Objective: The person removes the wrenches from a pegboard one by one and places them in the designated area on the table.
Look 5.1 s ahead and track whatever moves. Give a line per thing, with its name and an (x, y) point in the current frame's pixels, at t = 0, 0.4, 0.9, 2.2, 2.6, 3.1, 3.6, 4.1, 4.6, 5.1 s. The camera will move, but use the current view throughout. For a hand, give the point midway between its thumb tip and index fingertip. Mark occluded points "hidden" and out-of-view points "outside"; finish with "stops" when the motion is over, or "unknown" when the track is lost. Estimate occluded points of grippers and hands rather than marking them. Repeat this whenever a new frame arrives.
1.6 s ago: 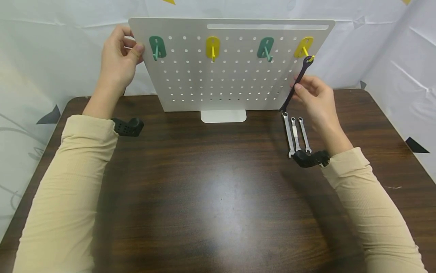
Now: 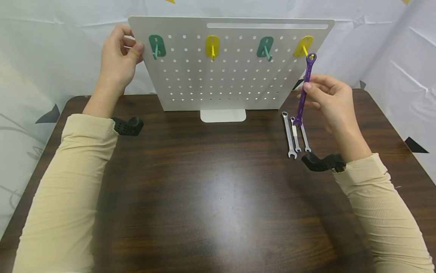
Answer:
purple combination wrench: (305, 89) (306, 89) (310, 89) (318, 117) (317, 126) (315, 131) (313, 133) stops
right hand: (301, 85) (301, 84) (306, 85) (312, 115) (313, 122) (311, 128) stops

